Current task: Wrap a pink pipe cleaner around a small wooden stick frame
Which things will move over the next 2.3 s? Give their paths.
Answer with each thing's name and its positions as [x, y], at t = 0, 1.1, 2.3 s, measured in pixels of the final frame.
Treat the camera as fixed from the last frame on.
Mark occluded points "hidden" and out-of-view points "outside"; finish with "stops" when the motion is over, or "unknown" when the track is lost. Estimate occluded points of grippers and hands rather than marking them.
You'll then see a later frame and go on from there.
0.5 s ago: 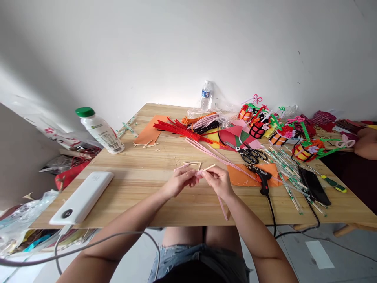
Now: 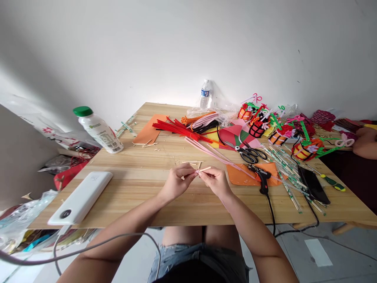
pink pipe cleaner: [199, 172] [219, 202] [219, 202]

